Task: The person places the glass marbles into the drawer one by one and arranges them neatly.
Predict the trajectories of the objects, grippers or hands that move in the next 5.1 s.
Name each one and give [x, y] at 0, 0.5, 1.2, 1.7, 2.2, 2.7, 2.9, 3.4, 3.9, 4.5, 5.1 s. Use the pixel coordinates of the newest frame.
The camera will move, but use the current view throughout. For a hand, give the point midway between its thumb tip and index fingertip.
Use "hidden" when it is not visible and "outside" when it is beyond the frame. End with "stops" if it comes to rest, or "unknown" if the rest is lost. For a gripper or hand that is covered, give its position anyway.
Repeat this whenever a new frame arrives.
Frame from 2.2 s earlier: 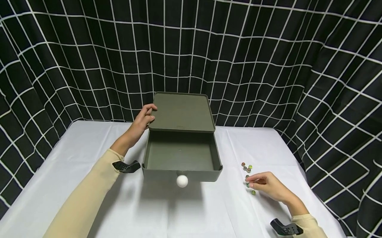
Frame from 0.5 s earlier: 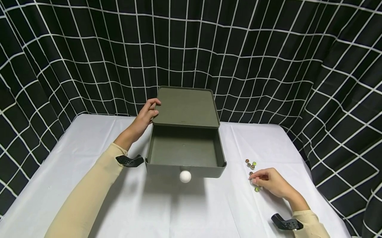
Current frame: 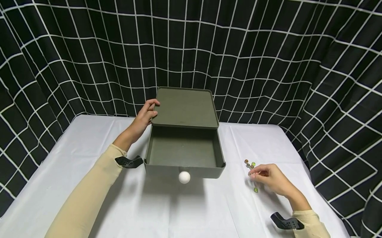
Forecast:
teal glass marble: [250, 176] [247, 166] [240, 156] [238, 153] [235, 150] [229, 149] [226, 149] [220, 149] [217, 149] [216, 149] [214, 167]
right hand: [253, 169] [251, 161] [244, 153] [242, 150] [240, 148] [234, 147] [231, 147] [226, 147] stops

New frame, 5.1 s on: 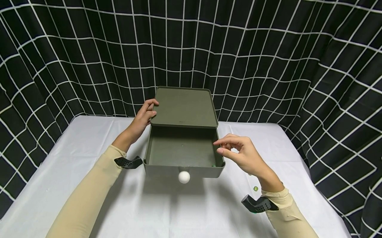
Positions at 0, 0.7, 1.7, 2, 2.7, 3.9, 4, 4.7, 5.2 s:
yellow-green glass marble: hidden [253, 163] [253, 163] [253, 163] [253, 163] [256, 159] [256, 159] [251, 151] [243, 142]
right hand: [223, 145] [242, 142] [252, 142] [255, 147] [255, 157] [258, 156] [258, 155] [253, 148] [247, 141]

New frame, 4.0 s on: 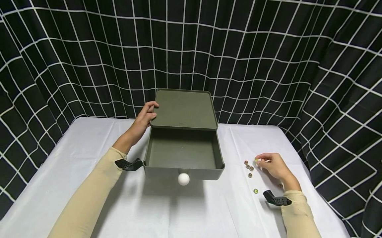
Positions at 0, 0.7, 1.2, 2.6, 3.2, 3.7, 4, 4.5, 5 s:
yellow-green glass marble: [256, 161] [251, 153] [243, 144] [218, 140] [211, 143] [210, 144] [209, 144] [204, 159] hidden
right hand: [258, 157] [253, 150] [247, 143] [225, 140] [218, 143] [217, 144] [216, 144] [216, 144] [222, 142]

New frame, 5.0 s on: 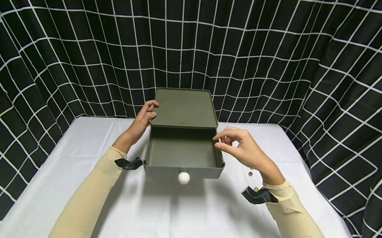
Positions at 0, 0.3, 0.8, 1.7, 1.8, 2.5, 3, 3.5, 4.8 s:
right hand: [222, 141] [231, 140] [244, 140] [251, 139] [250, 140] [250, 150] [249, 155] [249, 156] [251, 152]

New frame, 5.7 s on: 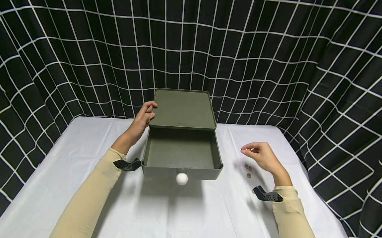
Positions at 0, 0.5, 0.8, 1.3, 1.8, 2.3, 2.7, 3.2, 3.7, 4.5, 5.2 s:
amber glass marble: [242, 151] [239, 150] [238, 149] [233, 147] [228, 148] [224, 148] [217, 143] [210, 140] [205, 141] hidden hidden
right hand: [245, 148] [242, 147] [241, 147] [237, 146] [233, 146] [230, 146] [223, 142] [217, 140] [213, 141] [224, 139] [238, 141]

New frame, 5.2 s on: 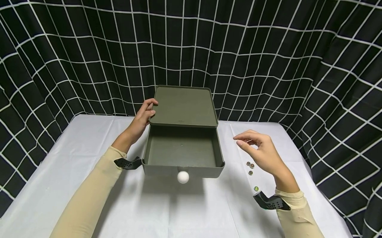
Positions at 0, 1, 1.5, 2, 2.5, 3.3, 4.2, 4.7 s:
dark brown glass marble: [248, 163] [248, 163] [248, 163] [248, 163] [248, 163] [248, 164] [249, 160] [248, 155]
right hand: [240, 139] [251, 140] [252, 145] [252, 155] [251, 158] [251, 159] [252, 155] [251, 151]

